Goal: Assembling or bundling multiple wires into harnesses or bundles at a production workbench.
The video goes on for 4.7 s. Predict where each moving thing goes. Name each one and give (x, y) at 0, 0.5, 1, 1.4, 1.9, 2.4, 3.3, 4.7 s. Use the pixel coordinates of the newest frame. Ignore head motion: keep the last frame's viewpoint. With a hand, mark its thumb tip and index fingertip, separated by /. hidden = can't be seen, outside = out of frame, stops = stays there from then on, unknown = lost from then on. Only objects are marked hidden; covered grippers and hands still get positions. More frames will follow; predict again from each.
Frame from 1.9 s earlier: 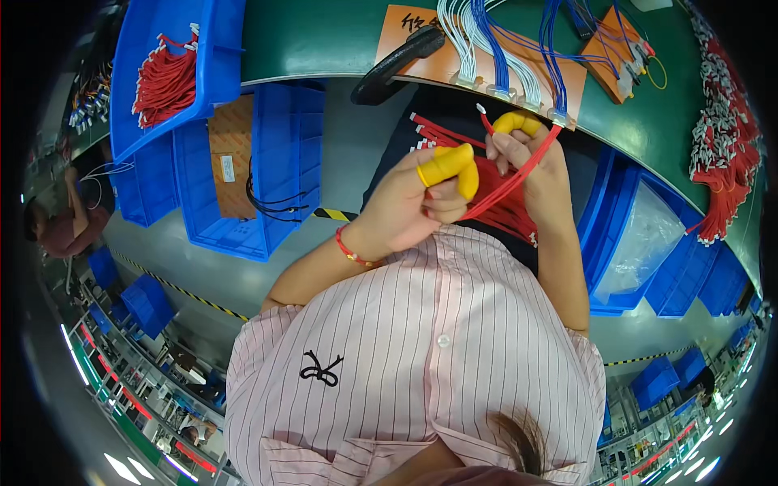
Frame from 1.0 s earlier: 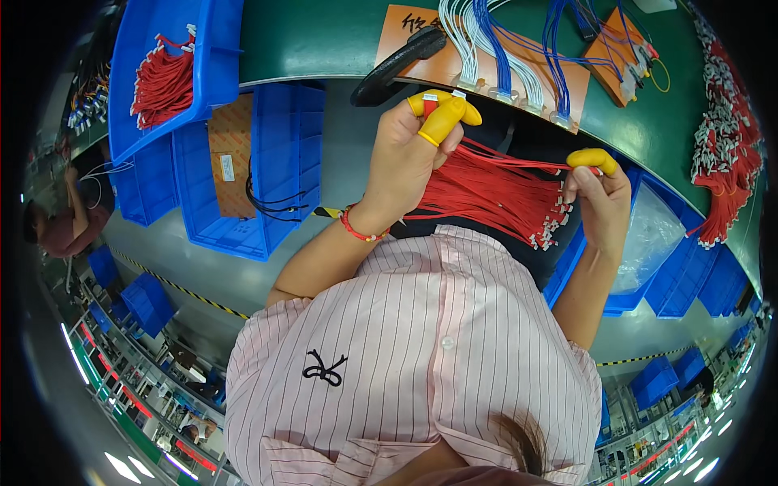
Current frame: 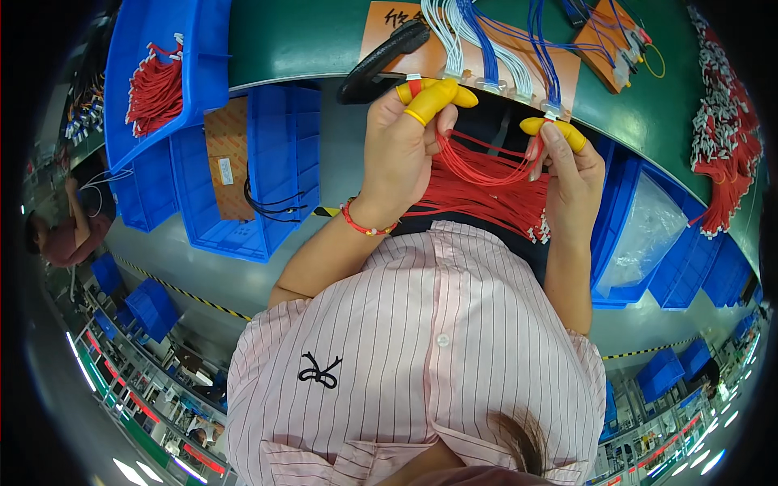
bunch of red wires with white connectors: (415, 90) (388, 132) (399, 130) (434, 134) (473, 217) (420, 123) (418, 98) (401, 136)
red cable with white connectors: (486, 181) (490, 188) (491, 189) (494, 186) (515, 239) hidden hidden hidden
red cable with white connectors: hidden hidden hidden hidden (462, 116) (482, 145) (484, 182) (484, 184)
left hand: (438, 88)/(462, 93) (391, 98)/(432, 103) (406, 97)/(449, 104) (446, 83)/(483, 102) (483, 174)/(489, 213) (441, 122)/(471, 122) (445, 93)/(462, 99) (412, 105)/(454, 112)
right hand: (551, 129)/(529, 122) (553, 127)/(535, 126) (563, 127)/(539, 117) (482, 130)/(480, 117) (473, 135)/(480, 127) (487, 155)/(498, 148) (554, 163)/(530, 146) (558, 122)/(527, 123)

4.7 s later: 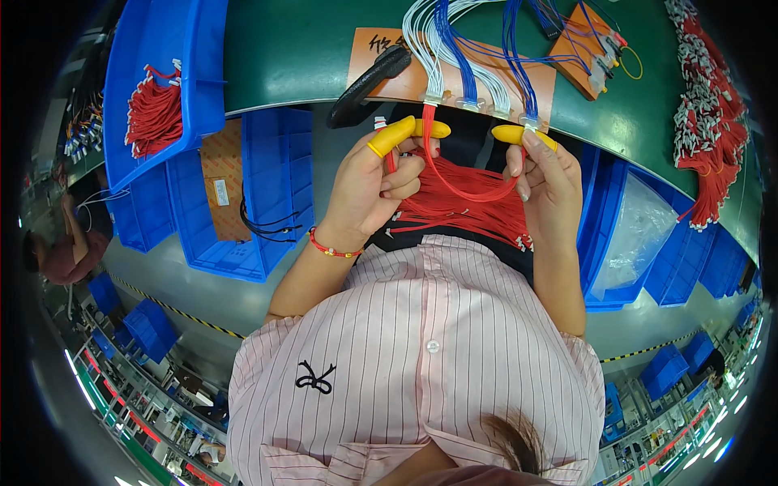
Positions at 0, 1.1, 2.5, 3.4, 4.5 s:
bunch of red wires with white connectors: (388, 156) (413, 130) (395, 145) (395, 124) (394, 116)
red cable with white connectors: (469, 197) (488, 191) hidden hidden hidden
red cable with white connectors: hidden hidden (444, 168) (482, 180) (459, 192)
left hand: (398, 125)/(438, 130) (436, 117)/(462, 136) (418, 138)/(436, 134) (424, 117)/(444, 120) (425, 113)/(441, 113)
right hand: (537, 133)/(507, 135) (441, 165)/(447, 150) (457, 169)/(459, 147) (537, 171)/(530, 153) (510, 163)/(493, 148)

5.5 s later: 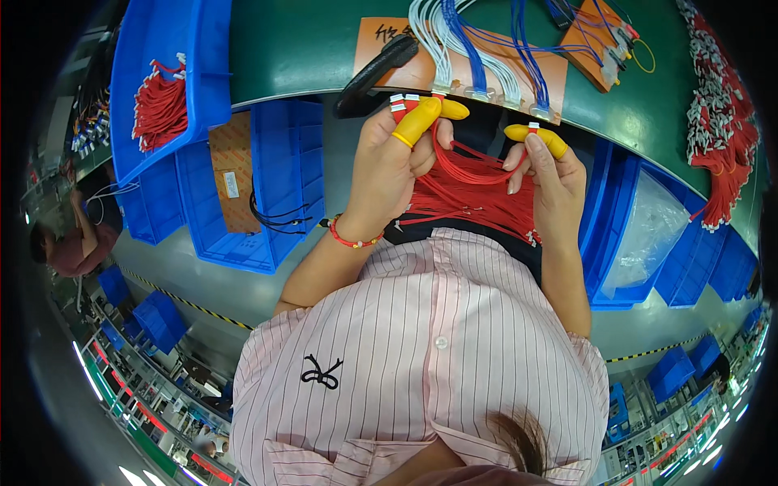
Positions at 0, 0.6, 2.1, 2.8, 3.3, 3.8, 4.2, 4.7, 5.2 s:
bunch of red wires with white connectors: (404, 112) (394, 137) (400, 106) (452, 174) (475, 245) (414, 155) (399, 120) (404, 115) (398, 108)
red cable with white connectors: (475, 179) (469, 181) (479, 182) (521, 180) (516, 191) hidden hidden hidden hidden
red cable with white connectors: hidden hidden hidden (431, 134) (474, 131) (484, 142) (491, 162) (477, 186) (479, 186)
left hand: (423, 107)/(452, 110) (413, 130)/(445, 143) (420, 98)/(453, 111) (459, 164)/(467, 205) (476, 172)/(473, 213) (441, 143)/(464, 139) (430, 109)/(452, 121) (435, 105)/(451, 113) (421, 102)/(451, 106)
right hand: (535, 140)/(513, 133) (534, 134)/(512, 125) (532, 139)/(514, 130) (454, 144)/(458, 134) (493, 152)/(496, 144) (497, 161)/(506, 153) (549, 174)/(540, 164) (544, 165)/(525, 153) (543, 131)/(524, 128)

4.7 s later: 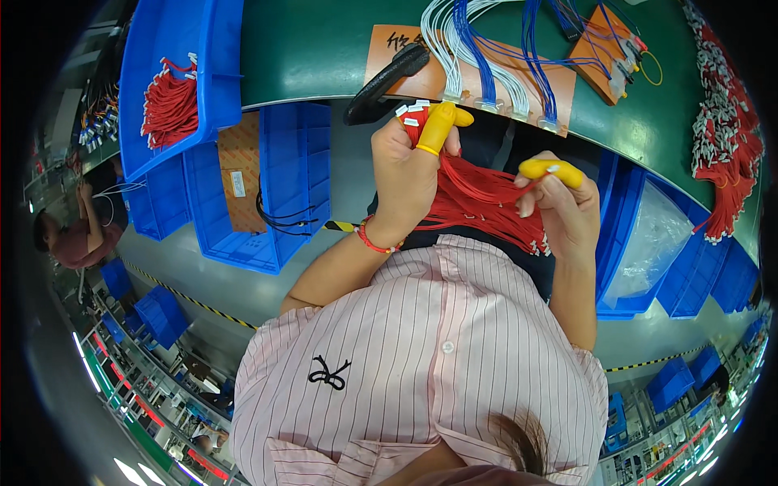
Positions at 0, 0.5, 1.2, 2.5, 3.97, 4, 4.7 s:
bunch of red wires with white connectors: (413, 123) (408, 116) (412, 128) (416, 169) (412, 118) (412, 117) (414, 125)
red cable with white connectors: hidden hidden hidden (491, 156) (485, 195) (485, 195) (491, 201)
left hand: (444, 114)/(460, 123) (430, 111)/(461, 116) (427, 111)/(465, 120) (450, 163)/(470, 153) (433, 107)/(463, 117) stops
right hand: (550, 177)/(531, 164) (550, 143)/(531, 139) (563, 140)/(533, 132) (507, 165)/(502, 151) (551, 140)/(525, 137) (551, 139)/(525, 137) (521, 154)/(505, 144)

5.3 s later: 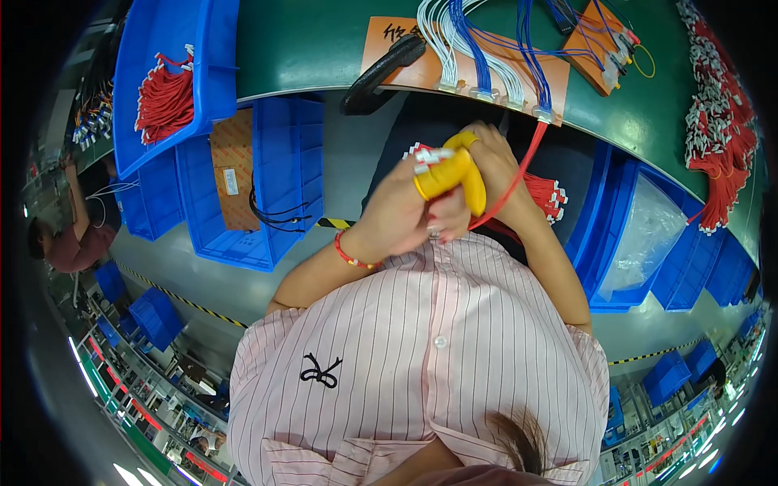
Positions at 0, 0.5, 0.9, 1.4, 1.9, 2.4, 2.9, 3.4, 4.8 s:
bunch of red wires with white connectors: (432, 164) (410, 154) (408, 130) (410, 113) (410, 107) (405, 120) (400, 127) (403, 129) (414, 111)
red cable with white connectors: hidden (485, 132) (483, 156) (497, 183) (482, 187) (485, 185) (485, 185) (488, 188) (495, 186)
left hand: (454, 155)/(477, 183) (444, 148)/(463, 140) (436, 120)/(468, 131) (436, 104)/(456, 119) (434, 98)/(457, 111) (423, 107)/(456, 110) (413, 107)/(450, 118) (416, 110)/(453, 117) (432, 96)/(458, 110)
right hand: (455, 161)/(459, 151) (490, 144)/(494, 139) (504, 171)/(504, 156) (562, 176)/(549, 166) (537, 138)/(516, 128) (542, 133)/(523, 131) (548, 132)/(527, 129) (557, 128)/(530, 124) (461, 152)/(467, 148)

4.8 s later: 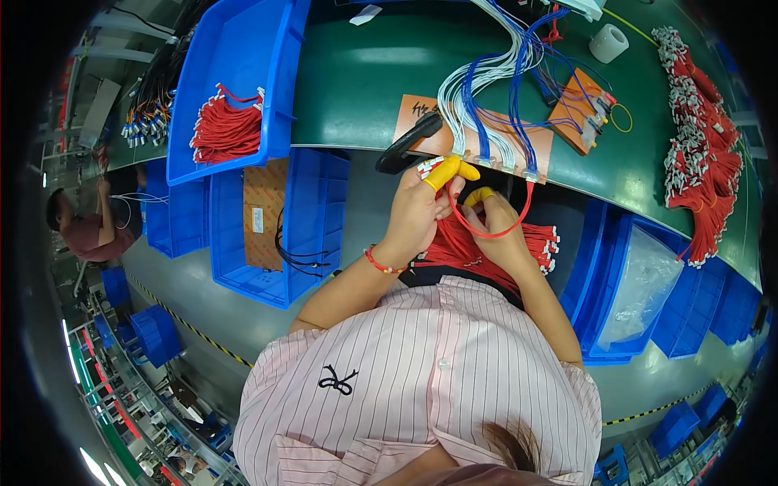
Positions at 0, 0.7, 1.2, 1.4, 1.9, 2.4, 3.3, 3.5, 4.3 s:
bunch of red wires with white connectors: (430, 174) (439, 204) (437, 218) (434, 198) (429, 174) (425, 172) (420, 193) (422, 194) (452, 236)
red cable with white connectors: hidden hidden (486, 199) (486, 223) (497, 231) (479, 232) (477, 240) (479, 242) hidden
left hand: (444, 163)/(465, 174) (449, 174)/(463, 195) (453, 215)/(472, 218) (455, 194)/(475, 196) (449, 173)/(463, 176) (445, 167)/(462, 177) (427, 170)/(459, 173) (432, 169)/(462, 172) (437, 174)/(456, 188)
right hand: (467, 212)/(473, 208) (475, 203)/(478, 203) (490, 208)/(496, 202) (482, 222)/(487, 209) (557, 228)/(549, 217) (525, 199)/(510, 193) (538, 187)/(519, 187) (539, 188)/(520, 184) (487, 258)/(485, 222)

